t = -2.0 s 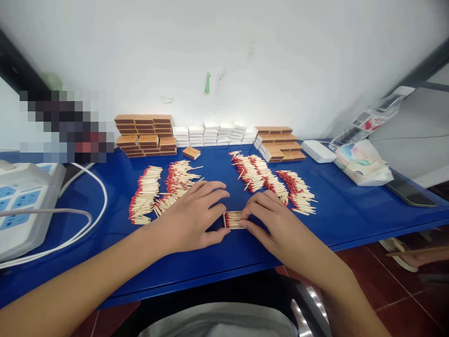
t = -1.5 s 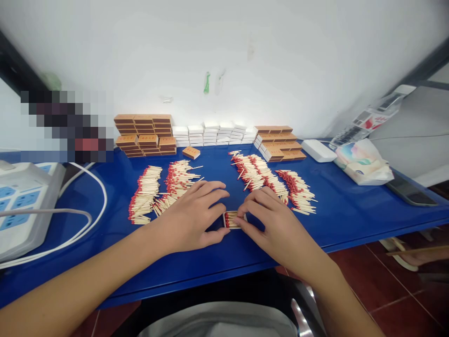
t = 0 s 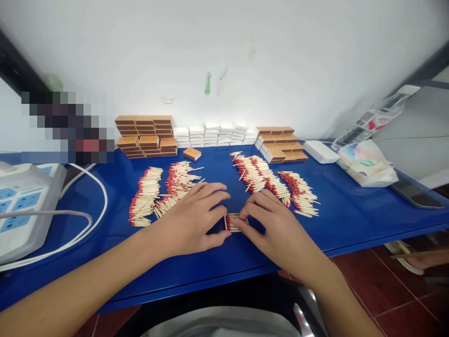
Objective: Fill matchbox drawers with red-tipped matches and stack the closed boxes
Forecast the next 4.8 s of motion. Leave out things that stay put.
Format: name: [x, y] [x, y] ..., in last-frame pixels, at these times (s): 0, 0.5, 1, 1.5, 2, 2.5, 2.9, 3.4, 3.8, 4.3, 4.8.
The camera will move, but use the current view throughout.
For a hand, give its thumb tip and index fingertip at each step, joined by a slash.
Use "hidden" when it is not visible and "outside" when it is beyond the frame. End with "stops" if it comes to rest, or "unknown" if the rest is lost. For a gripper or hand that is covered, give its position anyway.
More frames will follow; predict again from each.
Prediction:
white matchbox drawer: [235, 222] [235, 225] [225, 203] [225, 207] [198, 173] [198, 166] [201, 169] [202, 170] [203, 169] [202, 169] hidden
orange matchbox sleeve: [192, 154] [192, 154] [192, 154] [192, 154] [201, 153] [221, 164] [223, 166] [222, 164] [223, 162] [220, 163] [208, 179]
left hand: [229, 232]/[225, 222] [228, 232]/[225, 219] [218, 210]/[215, 201] [219, 214]/[215, 205] [193, 179]/[189, 171] [193, 175]/[188, 164] [195, 177]/[189, 166] [199, 179]/[194, 171] [200, 178]/[194, 169] [203, 177]/[194, 166] [214, 203]/[200, 171]
right hand: [237, 220]/[244, 228] [247, 205]/[248, 210] [275, 130]/[279, 137] [227, 150]/[232, 155] [204, 158]/[212, 156] [226, 175]/[226, 168] [228, 176]/[228, 168] [227, 174]/[226, 166] [227, 171]/[226, 163] [224, 172]/[223, 162] [215, 176]/[194, 167]

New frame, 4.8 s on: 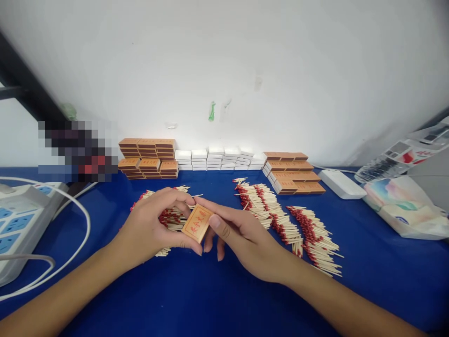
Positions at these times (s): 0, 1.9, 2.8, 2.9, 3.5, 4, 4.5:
orange matchbox sleeve: [198, 223] [311, 187] [306, 185] [301, 185] [300, 184] [301, 185] hidden
left hand: [204, 251]/[193, 207] [199, 227]/[205, 221] [199, 227]/[206, 220] [200, 227]/[205, 220] [200, 228]/[205, 221] [200, 228]/[205, 220] [181, 204]/[180, 208]
right hand: [206, 221]/[187, 201] [307, 190]/[313, 187] [287, 186]/[305, 168] [275, 184]/[303, 169] [275, 186]/[302, 169] [277, 185]/[306, 171] [286, 177]/[302, 169]

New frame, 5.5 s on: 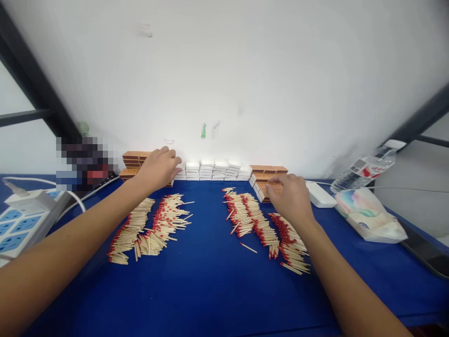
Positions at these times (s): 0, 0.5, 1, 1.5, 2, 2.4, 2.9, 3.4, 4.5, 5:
white matchbox drawer: hidden hidden hidden [219, 210] [213, 248] [212, 250] [212, 249] [216, 249] [222, 252] [221, 251]
pinch of red-tipped matches: hidden hidden hidden hidden hidden [246, 238] [243, 235] [245, 243] [222, 256] [222, 257]
left hand: [181, 168]/[179, 167] [202, 163]/[201, 160] [207, 160]/[206, 163] [215, 212]/[211, 216] [213, 260]/[212, 259] [211, 260]/[219, 241] [209, 256]/[217, 239] [209, 253]/[218, 239] [215, 257]/[223, 227] [215, 257]/[223, 229]
right hand: [270, 185]/[269, 183] [268, 182]/[268, 182] [267, 181]/[268, 181] [268, 182]/[267, 182] [253, 242]/[249, 232] [250, 240]/[253, 241] [251, 239]/[253, 240] [252, 242]/[257, 243] [227, 256]/[228, 257] [250, 249]/[255, 246]

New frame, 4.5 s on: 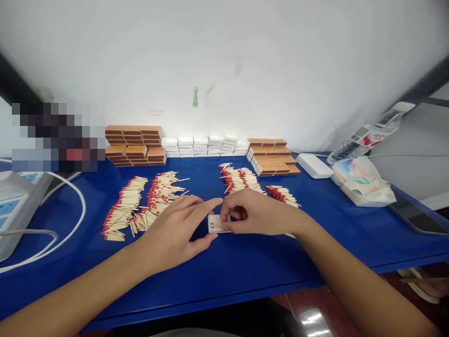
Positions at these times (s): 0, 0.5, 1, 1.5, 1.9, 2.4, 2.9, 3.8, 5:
white matchbox drawer: [219, 224] [218, 223] [218, 223] [218, 223] [218, 224] [214, 212] [216, 216] [217, 221] [217, 221]
pinch of red-tipped matches: [220, 227] [219, 229] [219, 229] [219, 229] [219, 229] [214, 217] hidden hidden hidden
pinch of red-tipped matches: hidden hidden [244, 221] [239, 215] [238, 216] [233, 204] [218, 213] hidden hidden
left hand: [212, 229]/[220, 201] [212, 229]/[219, 202] [212, 230]/[219, 203] [212, 230]/[220, 204] [212, 230]/[220, 204] [208, 216]/[216, 197] [212, 222]/[216, 199] [212, 229]/[218, 201] [213, 229]/[218, 201]
right hand: [225, 227]/[225, 228] [247, 219]/[251, 216] [246, 223]/[253, 225] [239, 217]/[252, 217] [241, 217]/[247, 220] [236, 204]/[240, 209] [223, 213]/[227, 216] [246, 211]/[249, 215] [248, 210]/[251, 214]

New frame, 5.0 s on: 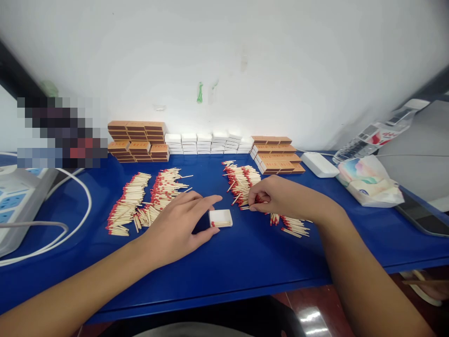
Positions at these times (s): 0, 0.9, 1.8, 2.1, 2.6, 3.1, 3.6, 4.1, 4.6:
pinch of red-tipped matches: [247, 208] [223, 220] hidden hidden hidden hidden hidden hidden hidden
pinch of red-tipped matches: hidden hidden [245, 204] [245, 206] [221, 215] hidden hidden hidden hidden
right hand: [252, 208]/[254, 212] [232, 216]/[232, 220] [250, 205]/[249, 210] [251, 207]/[253, 211] [229, 214]/[224, 216] [254, 199]/[253, 203] [254, 205]/[256, 208] stops

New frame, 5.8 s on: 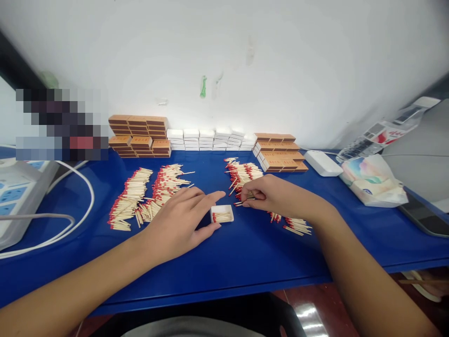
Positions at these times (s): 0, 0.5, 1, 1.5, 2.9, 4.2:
pinch of red-tipped matches: [241, 203] [240, 208] [239, 218] [240, 216] hidden hidden
pinch of red-tipped matches: hidden hidden hidden hidden [248, 192] [223, 209]
right hand: [244, 203]/[246, 206] [241, 208]/[245, 211] [241, 221]/[243, 216] [243, 216]/[248, 216] [249, 192]/[251, 196] [232, 211]/[230, 214]

